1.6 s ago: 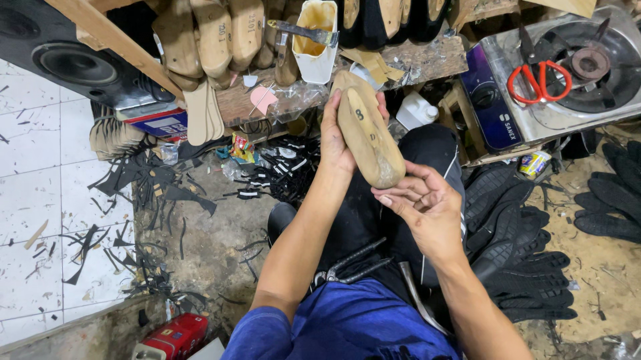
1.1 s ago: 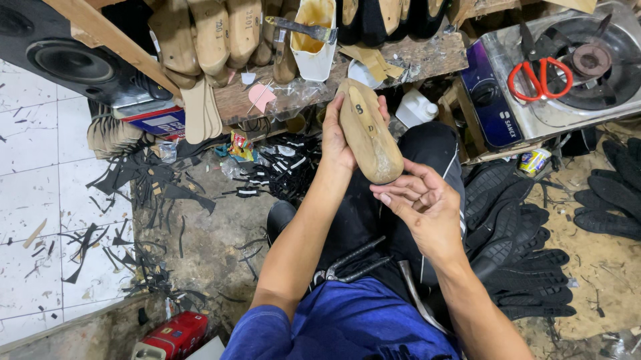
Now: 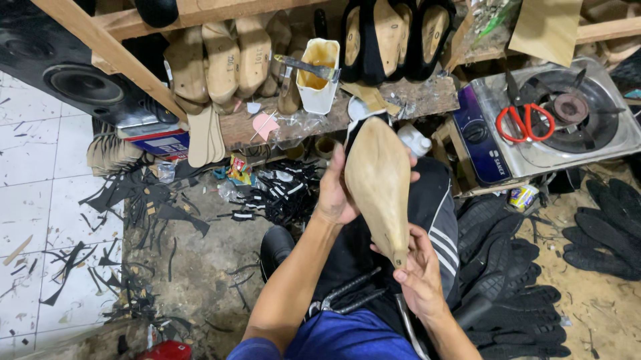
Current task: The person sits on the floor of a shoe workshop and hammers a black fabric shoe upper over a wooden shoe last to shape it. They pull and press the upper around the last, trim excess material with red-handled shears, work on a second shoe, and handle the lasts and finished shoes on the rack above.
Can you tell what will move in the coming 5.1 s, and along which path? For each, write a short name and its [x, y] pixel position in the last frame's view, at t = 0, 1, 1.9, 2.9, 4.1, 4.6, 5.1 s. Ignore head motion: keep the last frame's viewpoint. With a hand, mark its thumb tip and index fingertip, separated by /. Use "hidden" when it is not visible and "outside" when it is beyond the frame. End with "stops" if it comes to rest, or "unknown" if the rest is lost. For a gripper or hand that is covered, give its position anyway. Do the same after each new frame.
wooden shoe last with insole: [379, 185] [412, 182] [404, 186] [402, 178] [399, 183] stops
left hand: [336, 149]/[396, 138] [418, 197]/[399, 144] [393, 191]/[435, 187] [362, 191]/[354, 158] [357, 200]/[347, 171] stops
right hand: [396, 270]/[398, 223] [439, 250]/[394, 214] [463, 212]/[471, 200] [421, 216]/[380, 182] [405, 100]/[403, 98] [398, 100]/[404, 92] [453, 85]/[452, 77]

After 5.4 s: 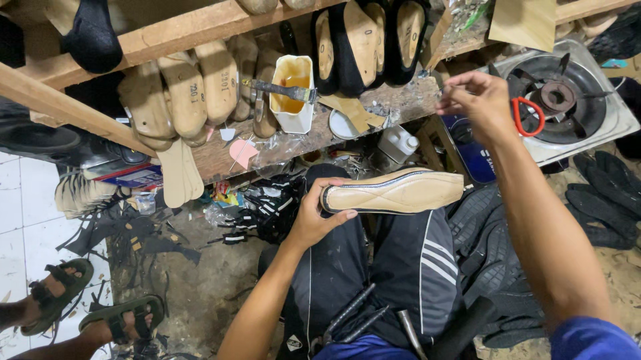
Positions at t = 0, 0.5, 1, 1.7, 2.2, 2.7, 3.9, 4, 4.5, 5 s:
wooden shoe last with insole: [395, 192] [393, 194] [395, 196] [395, 196] [395, 194] [390, 191] [415, 182] [414, 180] [405, 183] [419, 179]
black-handled hammer: [457, 330] [457, 330] [457, 330] [457, 330] [457, 330] [457, 330] [457, 330] [457, 330] [454, 339] [412, 219]
left hand: [353, 214]/[342, 184] [352, 218]/[338, 188] [353, 223]/[339, 190] [353, 222]/[340, 190] [353, 220]/[340, 188] [362, 208]/[348, 176] [361, 205]/[346, 172] [362, 202]/[344, 168] [367, 206]/[351, 172] [372, 206]/[357, 173]
right hand: [445, 85]/[445, 81] [404, 97]/[404, 91] [373, 112]/[371, 107] [399, 97]/[393, 93] [389, 99]/[385, 95] [373, 147]/[371, 147] [351, 194]/[343, 180] [347, 190]/[339, 176] [475, 329]/[452, 290] [408, 240]/[412, 215]

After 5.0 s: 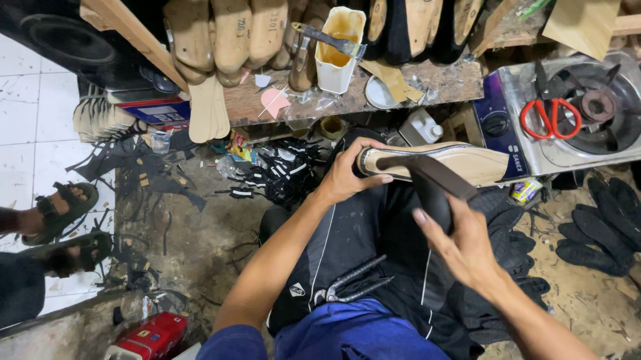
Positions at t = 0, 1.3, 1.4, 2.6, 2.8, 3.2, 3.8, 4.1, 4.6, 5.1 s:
wooden shoe last with insole: [441, 162] [428, 157] [431, 161] [427, 161] [429, 160] [423, 165] [428, 203] [408, 208] [378, 161] [407, 185]
black-handled hammer: [433, 192] [401, 161] [419, 156] [409, 160] [403, 182] [423, 316] [437, 330] stops
left hand: [389, 180]/[380, 146] [381, 177]/[369, 145] [379, 176]/[366, 141] [376, 177]/[367, 144] [378, 177]/[370, 144] [401, 174]/[441, 158] [424, 216]/[438, 158] [413, 195]/[411, 140] [349, 108]/[381, 107] [404, 162]/[424, 130]
right hand: [420, 216]/[429, 193] [398, 181]/[409, 181] [403, 176]/[412, 177] [393, 184]/[405, 177] [400, 209]/[413, 193] [444, 296]/[447, 298] [395, 263]/[441, 230] [388, 264]/[433, 241] [393, 254]/[417, 193] [412, 271]/[407, 224]

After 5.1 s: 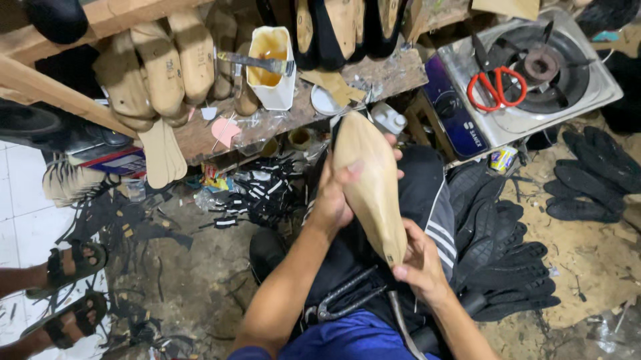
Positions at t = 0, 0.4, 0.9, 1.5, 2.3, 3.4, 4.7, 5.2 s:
wooden shoe last with insole: [371, 185] [367, 207] [339, 237] [347, 235] [347, 254] [343, 265] [398, 218] [308, 172]
red-handled shears: [493, 80] [493, 80] [486, 78] [427, 194] [395, 239] [396, 238] [516, 211] [420, 208]
left hand: [356, 166]/[372, 128] [364, 171]/[349, 164] [334, 194]/[333, 181] [343, 190]/[346, 180] [354, 212]/[358, 198] [353, 230]/[359, 209] [329, 230]/[317, 192] [363, 222]/[355, 196]
right hand: [396, 268]/[386, 221] [393, 283]/[381, 237] [481, 92]/[494, 77] [414, 209]/[419, 205] [385, 244]/[381, 229] [396, 244]/[405, 238] [461, 212]/[468, 196] [408, 217]/[395, 207]

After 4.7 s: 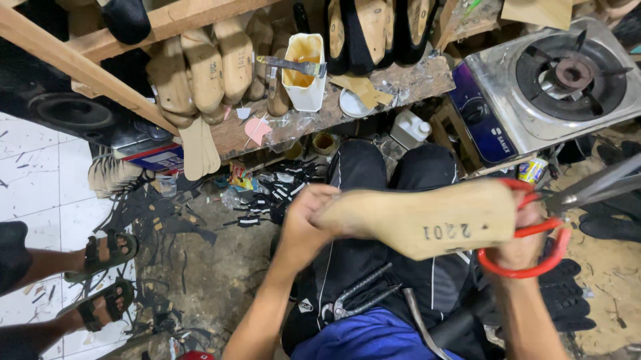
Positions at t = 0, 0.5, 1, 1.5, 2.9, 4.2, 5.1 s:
wooden shoe last with insole: [421, 220] [335, 173] [295, 153] [289, 149] [323, 154] [390, 171] [386, 170]
red-handled shears: [546, 215] [445, 204] [406, 223] [410, 226] [514, 100] [514, 86] [514, 86]
left hand: [351, 227]/[341, 191] [386, 221]/[379, 196] [365, 187]/[344, 163] [364, 195]/[346, 166] [347, 199]/[334, 178] [410, 223]/[413, 208] [281, 188]/[285, 180]
right hand: [486, 218]/[494, 203] [432, 217]/[418, 209] [381, 235]/[398, 218] [398, 227]/[409, 228] [507, 110]/[526, 102] [434, 178]/[437, 173] [480, 172]/[508, 161]

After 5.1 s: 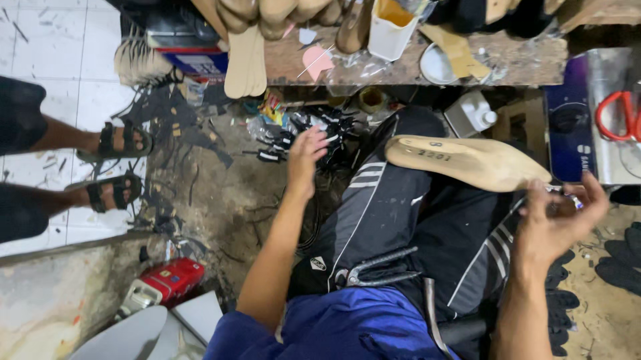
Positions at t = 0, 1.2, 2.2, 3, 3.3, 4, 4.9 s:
stack of black shoe uppers: [306, 228] [279, 224] [306, 177] [267, 172] [250, 182] [333, 220] [333, 220]
single black fabric shoe upper: hidden hidden [340, 180] [454, 183] [528, 184] [461, 253] [482, 208]
left hand: [314, 135]/[320, 127] [282, 225]/[274, 225] [293, 175]/[312, 161] [213, 175]/[238, 156] [267, 176]/[239, 168] [396, 266]/[411, 237] [448, 232]/[447, 199]
right hand: [538, 188]/[575, 187] [542, 219]/[549, 226] [378, 219]/[393, 204] [517, 233]/[530, 228] [573, 266]/[593, 267] [502, 255]/[511, 245] [546, 218]/[539, 213]

